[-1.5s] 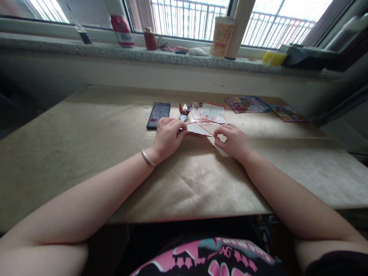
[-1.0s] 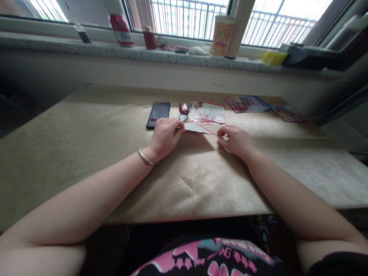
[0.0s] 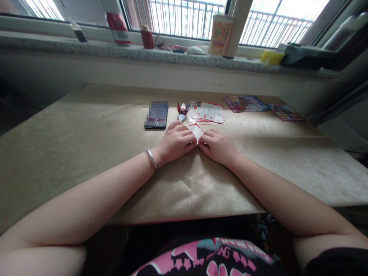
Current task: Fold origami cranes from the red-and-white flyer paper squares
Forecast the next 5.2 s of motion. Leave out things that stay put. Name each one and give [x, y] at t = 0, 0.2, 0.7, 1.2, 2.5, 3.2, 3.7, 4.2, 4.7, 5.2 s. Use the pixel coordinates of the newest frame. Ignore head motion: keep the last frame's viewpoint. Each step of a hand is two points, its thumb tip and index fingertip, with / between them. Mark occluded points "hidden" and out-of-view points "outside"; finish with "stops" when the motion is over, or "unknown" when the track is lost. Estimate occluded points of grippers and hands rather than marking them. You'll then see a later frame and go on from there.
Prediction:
red-and-white flyer paper square: [198, 133] [198, 134] [199, 134] [201, 130] [201, 132] [200, 134] [201, 140] [196, 148] [195, 143] [194, 139]
left hand: [197, 143]/[192, 145] [197, 143]/[193, 146] [194, 141]/[190, 142] [187, 133]/[184, 134] [187, 134]/[185, 136] [193, 142]/[197, 144] [186, 139]/[191, 143] [180, 138]/[187, 143] [189, 148]/[193, 139] [189, 144]/[187, 143]
right hand: [200, 144]/[201, 146] [201, 144]/[201, 146] [207, 143]/[209, 145] [212, 139]/[215, 141] [211, 141]/[212, 143] [209, 141]/[206, 140] [218, 137]/[207, 136] [216, 138]/[207, 136] [209, 145]/[202, 136] [204, 150]/[201, 150]

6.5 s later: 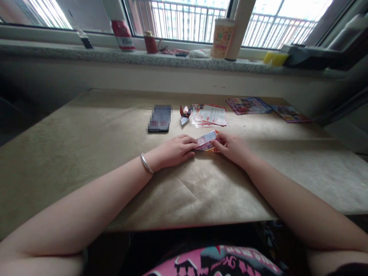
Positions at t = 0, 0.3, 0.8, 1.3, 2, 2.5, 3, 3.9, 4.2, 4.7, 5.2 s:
left hand: [195, 154]/[200, 148] [192, 154]/[199, 143] [193, 155]/[202, 147] [192, 153]/[203, 142] [193, 153]/[203, 149] [193, 152]/[201, 148] [193, 152]/[201, 147] [192, 151]/[197, 148] [192, 151]/[197, 149] [189, 150]/[191, 150] [184, 146]/[188, 144]
right hand: [212, 142]/[218, 145] [212, 143]/[216, 144] [216, 141]/[218, 142] [208, 144]/[209, 144] [207, 143]/[209, 146] [207, 142]/[210, 144] [203, 142]/[207, 144] stops

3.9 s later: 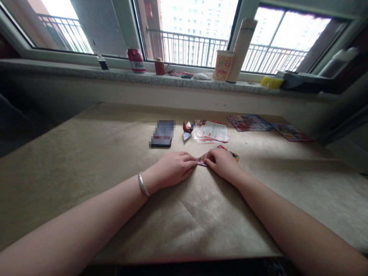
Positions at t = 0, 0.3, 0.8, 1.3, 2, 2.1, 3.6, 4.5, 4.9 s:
left hand: [194, 168]/[199, 165] [194, 168]/[199, 166] [191, 167]/[193, 167] [186, 163]/[190, 160] [190, 161]/[194, 161] [191, 161]/[195, 161] [194, 165]/[194, 165] [193, 165]/[190, 164] [190, 164]/[189, 164]

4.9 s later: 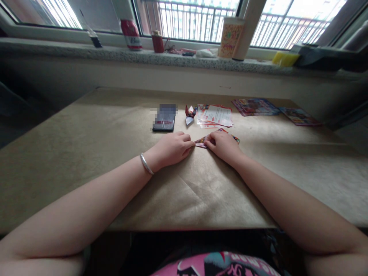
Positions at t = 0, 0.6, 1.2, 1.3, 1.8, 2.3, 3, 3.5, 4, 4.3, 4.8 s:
red-and-white flyer paper square: [210, 139] [211, 139] [210, 138] [210, 139] [210, 138] [211, 137] [212, 138] [212, 135] [207, 132] stops
left hand: [192, 148]/[192, 148] [190, 147]/[194, 148] [187, 147]/[189, 149] [186, 146]/[187, 149] [194, 147]/[196, 147] [197, 148]/[200, 147] [197, 150]/[202, 145] [198, 150]/[202, 146] [196, 151]/[203, 146] [197, 150]/[201, 148] [200, 150]/[205, 146]
right hand: [205, 142]/[208, 144] [205, 142]/[208, 144] [206, 142]/[208, 144] [206, 142]/[208, 145] [206, 142]/[208, 144] [208, 141]/[208, 143] [214, 141]/[214, 141] [205, 146]/[202, 147] [204, 147]/[202, 148] [207, 144]/[202, 147] [217, 142]/[213, 145]

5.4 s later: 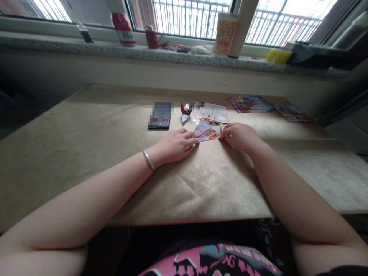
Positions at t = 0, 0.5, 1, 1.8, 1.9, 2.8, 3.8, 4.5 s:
left hand: [194, 147]/[200, 143] [195, 148]/[200, 144] [196, 147]/[199, 144] [181, 145]/[186, 149] [180, 146]/[185, 150] [184, 146]/[192, 146] [186, 146]/[187, 149] [183, 141]/[184, 141]
right hand: [225, 137]/[220, 139] [229, 136]/[223, 139] [206, 142]/[201, 143] [206, 143]/[201, 144] [206, 142]/[201, 143] [205, 143]/[198, 143] [226, 138]/[220, 140] [226, 129]/[222, 129]

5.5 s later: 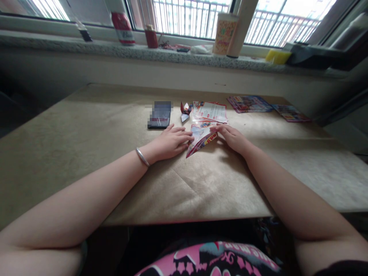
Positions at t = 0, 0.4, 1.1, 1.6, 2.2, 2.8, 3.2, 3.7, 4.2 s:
red-and-white flyer paper square: [202, 138] [203, 140] [201, 149] [200, 146] [198, 146] [199, 147] [199, 146] [202, 146] [197, 137]
left hand: [188, 146]/[194, 140] [189, 146]/[195, 139] [190, 146]/[196, 131] [187, 134]/[191, 135] [196, 153]/[192, 143] [201, 161]/[197, 136] [187, 142]/[188, 133] [198, 163]/[204, 152] [191, 149]/[195, 147]
right hand: [217, 126]/[211, 135] [211, 144]/[214, 143] [207, 142]/[196, 140] [206, 145]/[200, 137] [198, 154]/[201, 135] [198, 168]/[198, 135] [208, 142]/[208, 131] [211, 141]/[207, 137] [211, 147]/[205, 146]

